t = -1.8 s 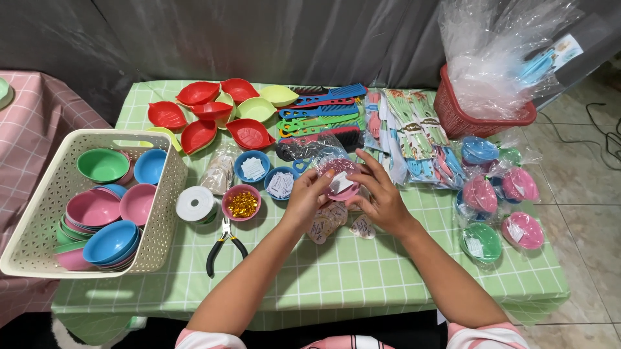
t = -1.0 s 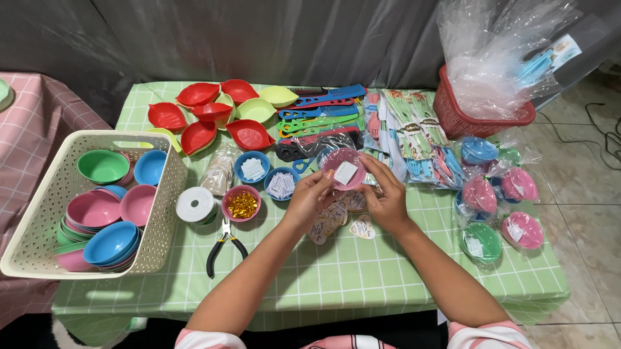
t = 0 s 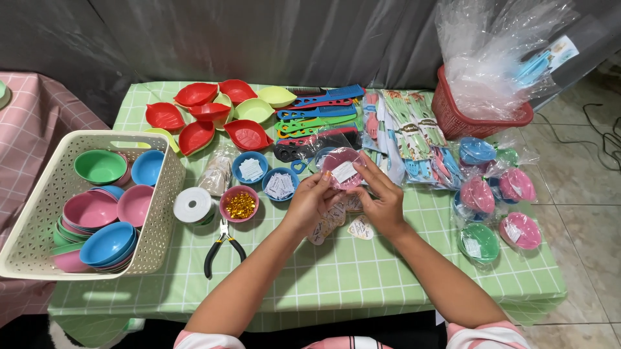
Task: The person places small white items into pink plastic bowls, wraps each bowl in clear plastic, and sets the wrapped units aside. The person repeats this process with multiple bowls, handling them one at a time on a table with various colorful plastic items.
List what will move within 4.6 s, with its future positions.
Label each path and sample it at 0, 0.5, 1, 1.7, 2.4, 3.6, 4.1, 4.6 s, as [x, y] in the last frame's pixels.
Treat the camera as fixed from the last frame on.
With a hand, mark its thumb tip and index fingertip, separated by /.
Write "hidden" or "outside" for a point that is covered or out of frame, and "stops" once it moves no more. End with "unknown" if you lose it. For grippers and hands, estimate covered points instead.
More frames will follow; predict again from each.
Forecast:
pink bowl with white items in clear plastic bag: [343, 170] [347, 168] [346, 169] [348, 168] [347, 169] [339, 172] [343, 162] [348, 204]
left hand: [329, 175]/[337, 173] [334, 175]/[332, 157] [342, 187]/[333, 159] [344, 185]/[343, 170] [338, 180]/[328, 152] [333, 177]/[325, 158] [319, 169]/[320, 170] [350, 195]/[346, 183]
right hand: [348, 190]/[352, 168] [367, 179]/[366, 159] [362, 181]/[359, 168] [374, 181]/[369, 161] [366, 178]/[367, 166] [373, 174]/[368, 164] [374, 169]/[378, 153] [393, 159]/[397, 139]

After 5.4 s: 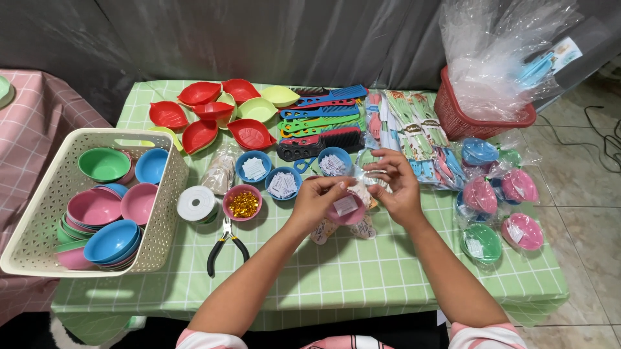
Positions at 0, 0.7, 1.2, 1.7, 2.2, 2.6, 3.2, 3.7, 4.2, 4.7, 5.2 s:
pink bowl with white items in clear plastic bag: [346, 206] [343, 204] [340, 218] [344, 211] [346, 214] [343, 211] [348, 201] [350, 204] stops
left hand: [349, 183]/[353, 178] [343, 179]/[342, 174] [317, 162]/[321, 158] [351, 186]/[349, 180] [354, 188]/[353, 185] [349, 181]/[343, 174] [343, 184]/[344, 176] [350, 186]/[352, 178] [349, 184]/[351, 181] [347, 180]/[347, 180] [348, 191]/[343, 182]
right hand: [366, 187]/[379, 165] [349, 196]/[349, 173] [343, 196]/[334, 199] [356, 182]/[346, 190] [355, 192]/[350, 196] [347, 193]/[346, 199] [361, 184]/[350, 181] [365, 185]/[355, 189] [346, 193]/[348, 191] [349, 196]/[345, 186] [354, 186]/[352, 189]

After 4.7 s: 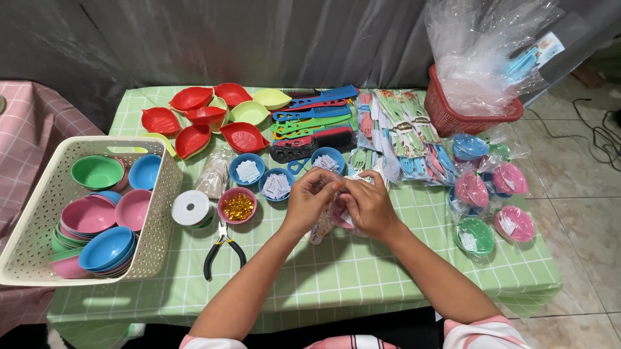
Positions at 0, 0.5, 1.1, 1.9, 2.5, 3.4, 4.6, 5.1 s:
pink bowl with white items in clear plastic bag: [343, 210] [345, 208] [350, 208] [347, 210] [345, 209] [349, 224] [342, 226] [351, 210]
left hand: [340, 180]/[339, 179] [341, 190]/[336, 181] [339, 188]/[341, 181] [337, 187]/[338, 181] [332, 185]/[338, 180] [340, 189]/[342, 190] [333, 181]/[336, 184] [354, 212]/[338, 170]
right hand: [342, 195]/[338, 186] [346, 185]/[344, 188] [344, 188]/[348, 191] [341, 191]/[346, 196] [342, 191]/[335, 196] [341, 201]/[337, 206] [343, 196]/[327, 202] [356, 185]/[348, 192]

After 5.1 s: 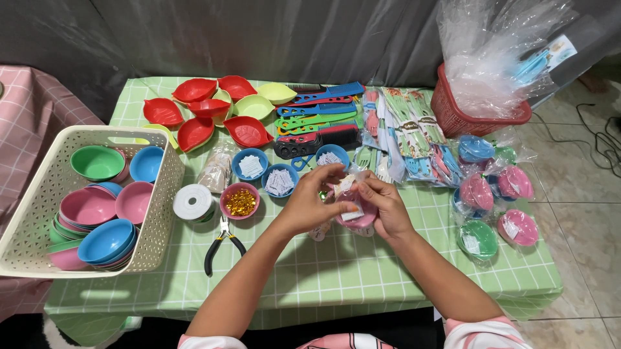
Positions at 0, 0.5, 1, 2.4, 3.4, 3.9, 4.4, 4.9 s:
pink bowl with white items in clear plastic bag: [355, 208] [374, 200] [378, 196] [346, 213] [342, 218] [346, 219] [352, 230] [350, 217]
left hand: [359, 210]/[343, 167] [332, 190]/[332, 158] [321, 195]/[319, 192] [340, 189]/[341, 184] [337, 195]/[342, 183] [346, 192]/[346, 183] [346, 206]/[351, 196] [339, 185]/[342, 185]
right hand: [360, 184]/[352, 190] [387, 176]/[382, 179] [386, 170]/[382, 174] [343, 192]/[344, 188] [341, 192]/[343, 190] [339, 197]/[344, 192] [339, 207]/[347, 207] [344, 194]/[345, 184]

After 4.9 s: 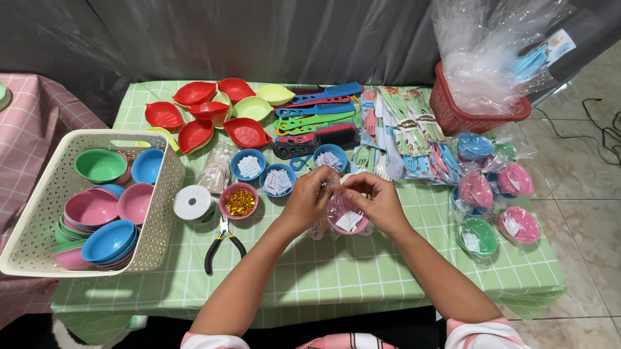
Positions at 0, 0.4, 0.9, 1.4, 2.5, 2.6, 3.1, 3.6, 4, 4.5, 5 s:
pink bowl with white items in clear plastic bag: [347, 215] [351, 212] [338, 213] [336, 226] [329, 225] [329, 220] [341, 213] [345, 211] [342, 198] [342, 209] [343, 211]
green metallic twist tie: hidden hidden hidden hidden [341, 203] [343, 197] [352, 192] [356, 190] [359, 190] [354, 193] hidden
left hand: [336, 184]/[339, 184] [342, 187]/[339, 186] [328, 180]/[333, 178] [341, 194]/[341, 189] [339, 195]/[340, 199] [340, 191]/[341, 192] [348, 190]/[351, 191] [356, 192]/[357, 197] [370, 209]/[367, 206] [349, 189]/[349, 187] [353, 195]/[353, 194]
right hand: [341, 192]/[342, 183] [344, 191]/[347, 185] [345, 191]/[342, 189] [344, 209]/[344, 190] [341, 204]/[350, 204] [342, 199]/[350, 197] [351, 188]/[359, 189] [354, 188]/[362, 188] [359, 183]/[366, 182] [353, 195]/[363, 195] [352, 197]/[361, 197]

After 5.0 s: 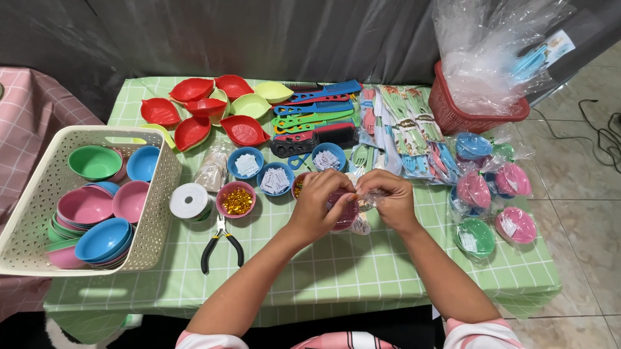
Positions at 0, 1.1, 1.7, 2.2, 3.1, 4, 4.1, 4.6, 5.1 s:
pink bowl with white items in clear plastic bag: [342, 210] [335, 224] [344, 212] [344, 207] [349, 228] [338, 211] [338, 210] [478, 148] [468, 142]
left hand: [352, 194]/[352, 193] [354, 204]/[355, 204] [339, 194]/[336, 191] [336, 182]/[333, 184] [352, 195]/[352, 199] [341, 182]/[335, 185] [331, 176]/[330, 187] [292, 158]/[302, 163] [329, 189]/[324, 188]
right hand: [351, 196]/[360, 196] [358, 200]/[361, 209] [355, 180]/[357, 171] [338, 190]/[342, 189] [351, 202]/[348, 202] [344, 190]/[339, 187] [340, 192]/[333, 192] [493, 135]/[502, 133] [485, 122]/[490, 126]

